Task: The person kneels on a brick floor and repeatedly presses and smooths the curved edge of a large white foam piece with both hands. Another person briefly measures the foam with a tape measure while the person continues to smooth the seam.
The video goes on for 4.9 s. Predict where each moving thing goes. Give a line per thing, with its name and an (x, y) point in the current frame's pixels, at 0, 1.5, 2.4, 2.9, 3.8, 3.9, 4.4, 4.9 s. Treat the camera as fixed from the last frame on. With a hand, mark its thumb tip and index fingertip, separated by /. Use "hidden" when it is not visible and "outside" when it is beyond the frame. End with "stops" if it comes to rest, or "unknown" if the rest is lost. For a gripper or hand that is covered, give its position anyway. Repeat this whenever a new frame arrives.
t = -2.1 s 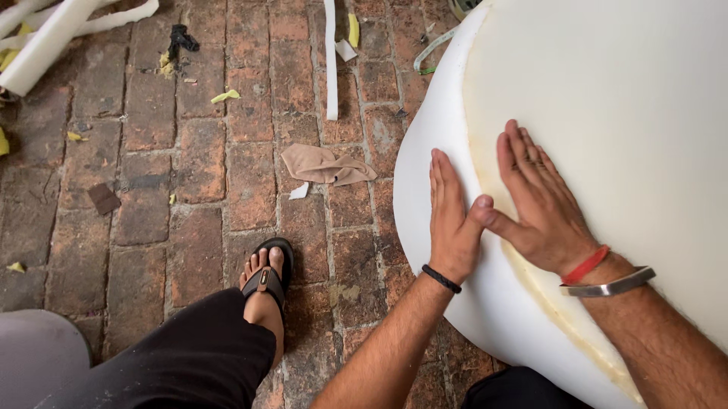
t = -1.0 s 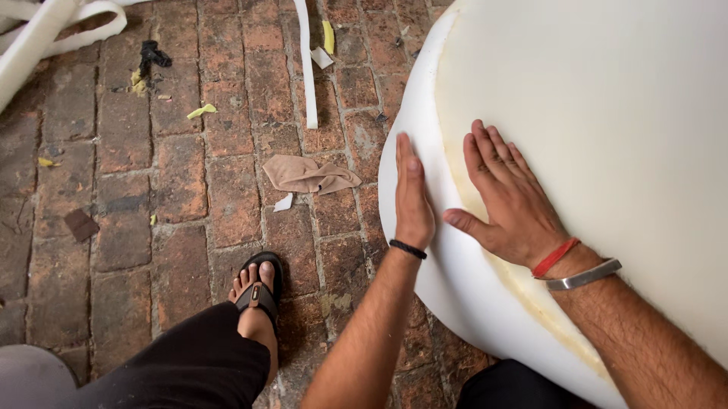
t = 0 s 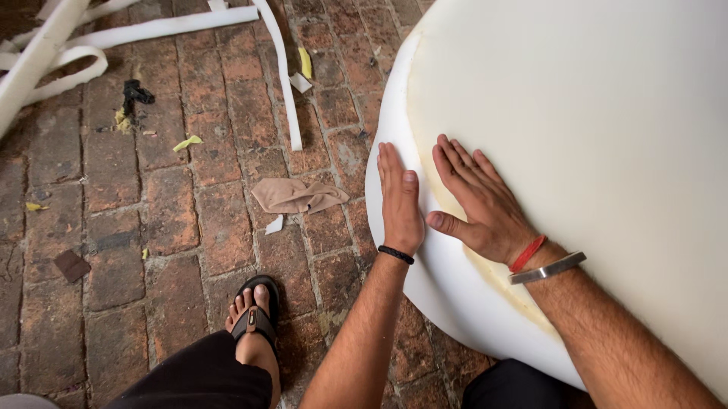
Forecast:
large white foam piece: (563, 182) (548, 192) (591, 215) (588, 231) (573, 197) (576, 192) (582, 209) (597, 227)
left hand: (407, 172)/(388, 144) (413, 199)/(379, 181) (481, 284)/(430, 241) (491, 300)/(436, 257) (452, 300)/(409, 260) (464, 316)/(418, 271) (453, 277)/(405, 245) (475, 278)/(419, 247)
right hand: (429, 220)/(439, 146) (486, 198)/(475, 156) (491, 225)/(487, 180) (496, 239)/(494, 193) (453, 184)/(438, 149) (449, 180)/(434, 145) (466, 185)/(450, 153) (486, 198)/(471, 166)

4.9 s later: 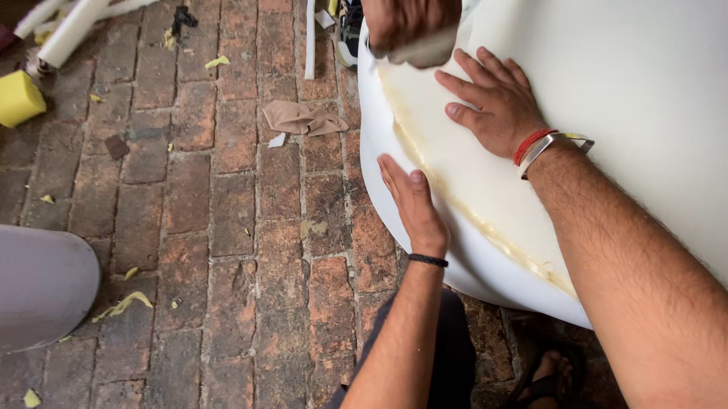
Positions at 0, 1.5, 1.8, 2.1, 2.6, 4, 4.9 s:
large white foam piece: (552, 142) (552, 161) (579, 186) (593, 194) (575, 195) (570, 199) (566, 204)
left hand: (413, 172)/(382, 156) (465, 224)/(407, 195) (528, 285)/(450, 236) (530, 284)/(451, 237) (530, 276)/(453, 229) (538, 281)/(456, 223) (547, 296)/(470, 245)
right hand: (447, 107)/(442, 77) (457, 190)/(447, 129) (511, 230)/(501, 160) (525, 284)/(506, 197) (521, 294)/(493, 206) (529, 299)/(490, 206) (539, 313)/(516, 214)

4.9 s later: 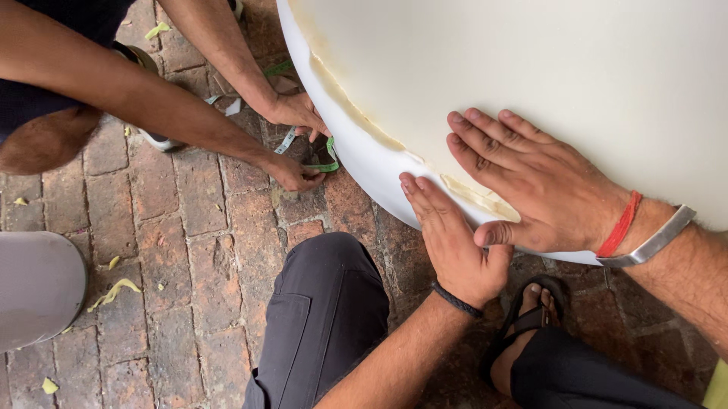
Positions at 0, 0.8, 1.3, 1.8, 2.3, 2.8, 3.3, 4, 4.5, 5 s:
large white foam piece: (512, 114) (514, 117) (513, 125) (515, 122) (504, 103) (488, 100) (483, 99) (484, 93) (477, 70) (476, 63)
left hand: (504, 224)/(418, 180) (536, 215)/(424, 172) (499, 227)/(413, 181) (482, 218)/(393, 181) (449, 177)/(372, 151) (441, 170)/(362, 141) (459, 163)/(369, 133) (437, 172)/(363, 129) (414, 140)/(344, 112) (431, 137)/(350, 104)
right hand: (483, 242)/(458, 135) (475, 266)/(447, 153) (484, 246)/(448, 146) (479, 237)/(451, 141) (427, 201)/(408, 108) (422, 190)/(398, 95) (429, 205)/(395, 108) (428, 185)/(393, 90) (404, 166)/(379, 78) (402, 185)/(373, 91)

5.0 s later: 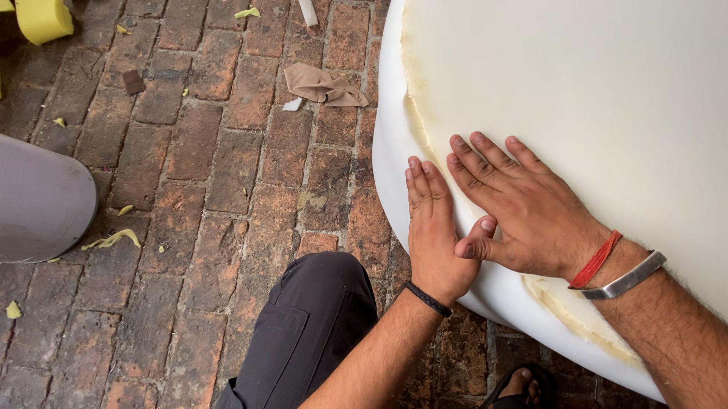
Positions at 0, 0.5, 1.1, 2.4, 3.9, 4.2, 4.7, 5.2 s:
large white foam piece: (563, 170) (566, 169) (580, 139) (559, 150) (551, 128) (554, 128) (554, 122) (563, 124)
left hand: (492, 216)/(426, 161) (486, 219)/(425, 159) (467, 182)/(408, 138) (470, 183)/(417, 131) (466, 153)/(413, 110) (472, 156)/(413, 111) (453, 160)/(392, 111) (452, 137)/(402, 97)
right hand: (459, 256)/(455, 158) (458, 245)/(456, 144) (436, 200)/(447, 109) (441, 204)/(447, 110) (429, 184)/(439, 102) (427, 189)/(434, 108) (427, 185)/(443, 85) (424, 172)/(448, 84)

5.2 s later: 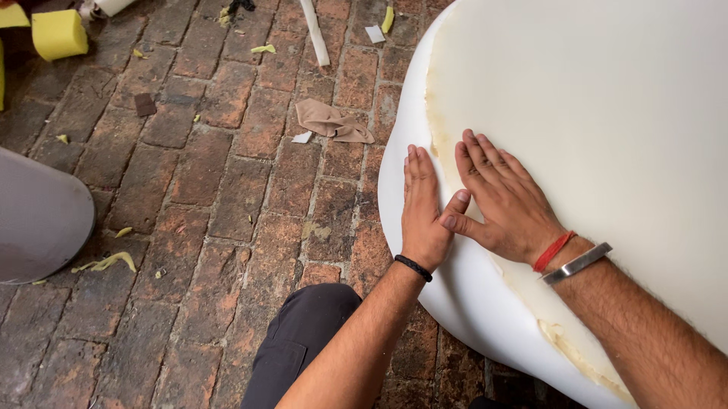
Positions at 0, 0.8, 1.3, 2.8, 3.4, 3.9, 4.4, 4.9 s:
large white foam piece: (569, 187) (573, 186) (565, 179) (589, 145) (581, 137) (595, 126) (569, 147) (574, 186)
left hand: (469, 190)/(421, 148) (463, 172)/(416, 138) (466, 171)/(422, 135) (448, 124)/(420, 93) (425, 118)/(394, 86) (440, 105)/(394, 67) (416, 124)/(392, 108) (471, 208)/(425, 168)
right hand: (444, 221)/(465, 142) (432, 204)/(448, 132) (433, 202)/(445, 133) (411, 141)/(447, 80) (419, 123)/(453, 63) (411, 111)/(448, 52) (424, 90)/(449, 52) (455, 126)/(445, 97)

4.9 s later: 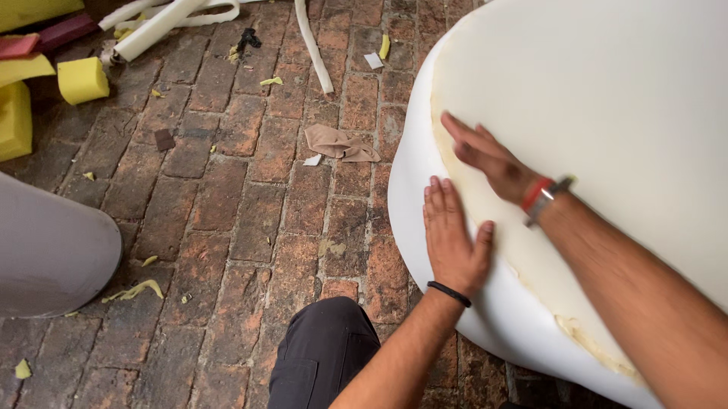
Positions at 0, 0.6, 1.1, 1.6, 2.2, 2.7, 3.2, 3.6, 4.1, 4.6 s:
large white foam piece: (574, 187) (570, 210) (531, 173) (547, 156) (537, 163) (535, 167) (534, 164) (536, 169) (539, 181) (548, 189)
left hand: (481, 214)/(434, 180) (486, 215)/(435, 178) (390, 92)/(371, 70) (466, 211)/(418, 181) (484, 208)/(423, 176) (482, 200)/(425, 172) (482, 196)/(429, 166) (477, 214)/(415, 181) (504, 247)/(435, 204) (518, 254)/(449, 209)
right hand: (460, 141)/(448, 115) (493, 208)/(474, 153) (395, 74)/(406, 53) (457, 190)/(450, 137) (470, 193)/(449, 141) unknown

